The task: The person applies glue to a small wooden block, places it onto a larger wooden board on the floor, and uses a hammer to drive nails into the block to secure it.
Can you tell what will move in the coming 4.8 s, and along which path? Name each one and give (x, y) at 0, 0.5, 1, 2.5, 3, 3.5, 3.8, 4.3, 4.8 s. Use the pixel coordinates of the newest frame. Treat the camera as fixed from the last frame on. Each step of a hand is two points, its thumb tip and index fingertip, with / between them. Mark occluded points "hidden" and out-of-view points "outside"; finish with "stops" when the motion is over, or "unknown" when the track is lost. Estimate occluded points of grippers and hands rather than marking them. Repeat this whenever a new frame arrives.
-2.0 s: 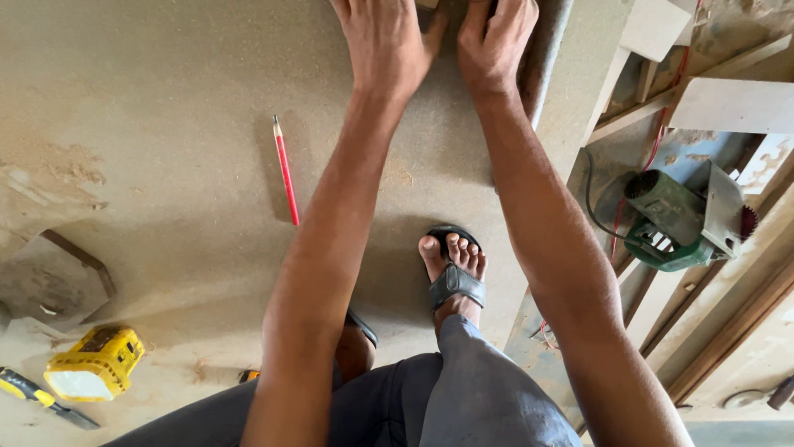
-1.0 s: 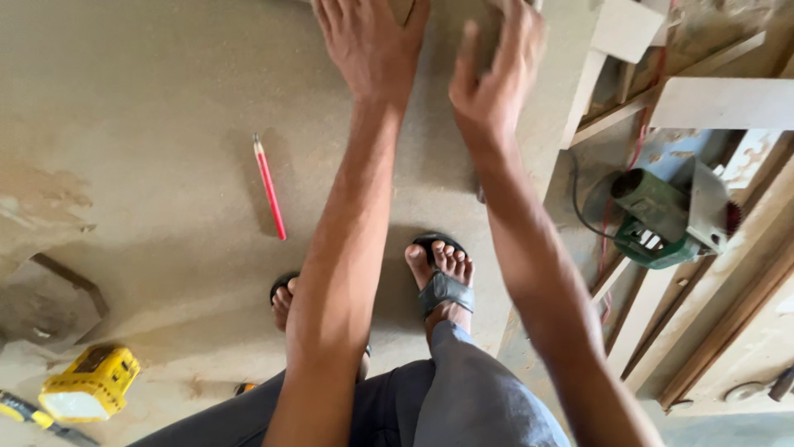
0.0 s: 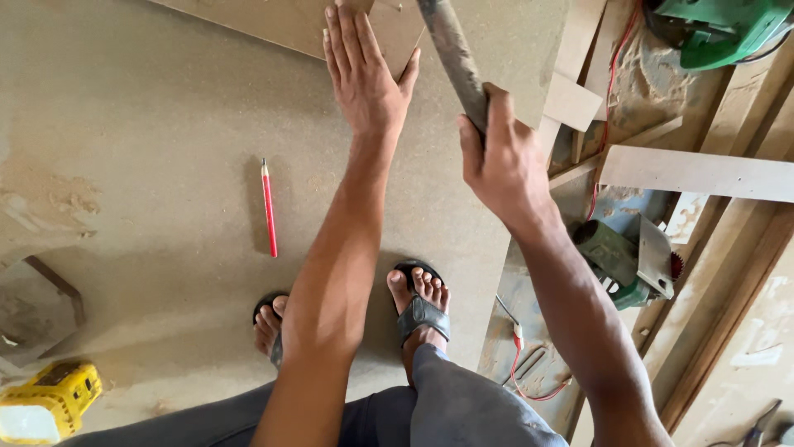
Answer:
ball-peen hammer with wooden handle: (457, 60) (483, 49) (491, 57) outside (500, 29) (457, 16) (553, 10) (473, 43) (484, 52)
left hand: (416, 49)/(353, 9) (411, 49)/(347, 10) (410, 35)/outside (367, 103)/(373, 50) (366, 95)/(369, 49) (368, 89)/(366, 48) (366, 93)/(367, 47) (366, 91)/(370, 47) (358, 113)/(380, 57)
right hand: (470, 120)/(487, 98) (463, 112)/(486, 88) (466, 94)/(471, 97) (471, 84)/(498, 67) (443, 102)/(466, 85) (427, 86)/(453, 74) (443, 100)/(459, 90) (436, 97)/(449, 100) (446, 123)/(461, 116)

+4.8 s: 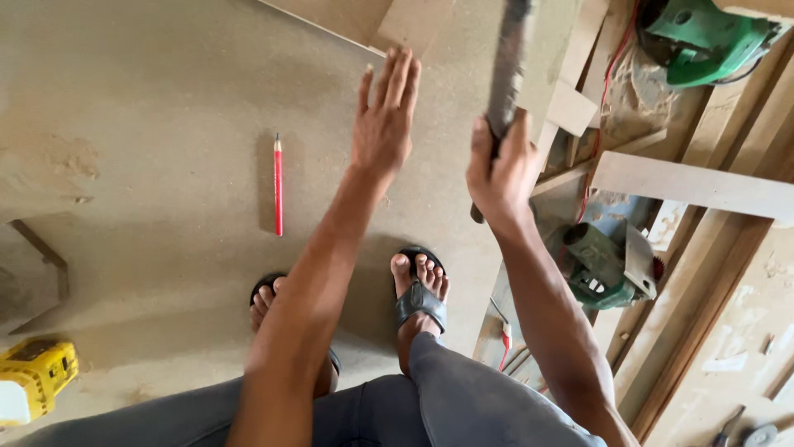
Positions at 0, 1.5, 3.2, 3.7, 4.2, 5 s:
ball-peen hammer with wooden handle: (509, 68) (525, 109) (510, 119) (376, 97) (249, 66) (336, 95)
right hand: (482, 122)/(495, 117) (500, 131)/(496, 142) (506, 133)/(487, 140) (422, 151)/(433, 115) (449, 131)/(462, 102) (416, 120)/(484, 66)

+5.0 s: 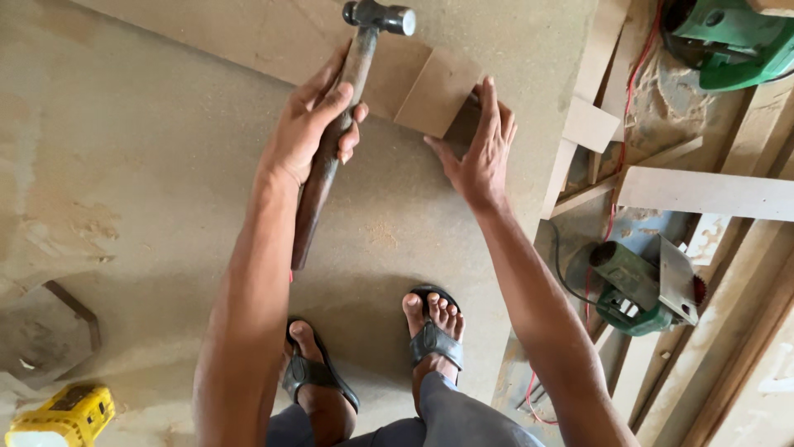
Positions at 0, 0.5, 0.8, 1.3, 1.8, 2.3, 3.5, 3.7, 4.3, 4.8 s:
ball-peen hammer with wooden handle: (340, 124) (335, 156) (356, 169) (356, 169) (356, 169) (356, 169) (331, 152) (408, 189) (498, 205) (462, 211)
left hand: (349, 88)/(348, 44) (341, 125)/(306, 107) (395, 138)/(362, 106) (424, 82)/(421, 37) (427, 72)/(420, 30) (435, 55)/(434, 30) (299, 96)/(298, 60) (273, 91)/(267, 39) (421, 106)/(438, 76) (417, 101)/(435, 70)
right hand: (426, 139)/(493, 82) (442, 111)/(485, 59) (472, 135)/(512, 95) (474, 123)/(510, 76) (464, 110)/(515, 60) (463, 147)/(494, 107) (323, 150)/(337, 107) (386, 190)/(410, 152) (497, 189)/(504, 177) (463, 190)/(459, 178)

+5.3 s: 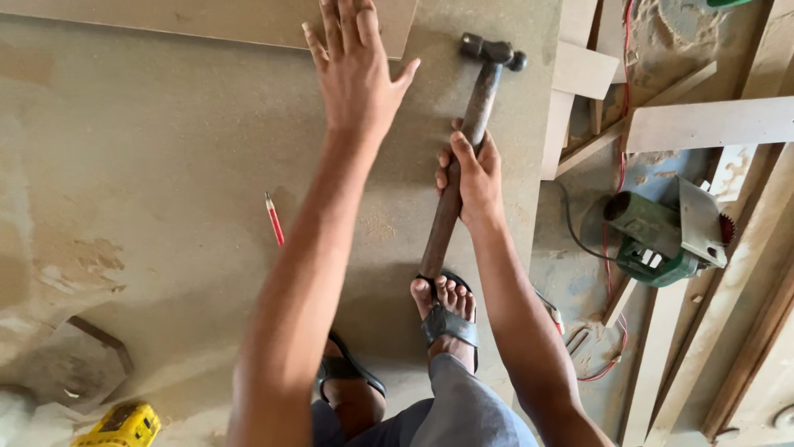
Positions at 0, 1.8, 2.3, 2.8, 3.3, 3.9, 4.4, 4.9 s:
ball-peen hammer with wooden handle: (462, 161) (506, 175) (517, 179) (496, 187) (453, 124) (450, 89) (444, 89) (455, 70)
right hand: (458, 133)/(457, 123) (460, 188)/(465, 172) (473, 197)/(480, 152) (487, 193)/(497, 170) (448, 131)/(459, 77) (445, 110)/(450, 57) (441, 95)/(465, 30) (451, 84)/(477, 34)

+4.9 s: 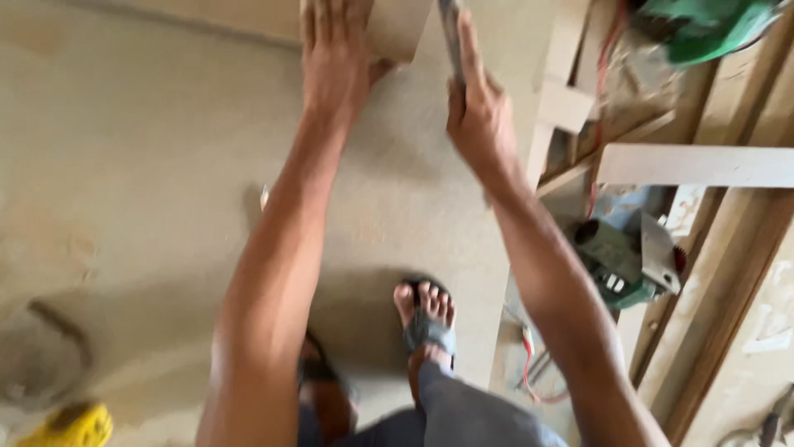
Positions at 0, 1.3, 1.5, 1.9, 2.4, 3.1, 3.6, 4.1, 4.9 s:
ball-peen hammer with wooden handle: (459, 68) (490, 98) (492, 90) (489, 92) (496, 11) (455, 67) (469, 44) (498, 74) (487, 73)
right hand: (453, 88)/(478, 39) (482, 84)/(494, 56) (483, 79)/(497, 52) (484, 76)/(498, 48) (476, 68)/(493, 61) (456, 94)/(472, 82) (461, 87)/(476, 83) (479, 85)/(474, 102) (467, 84)/(466, 103)

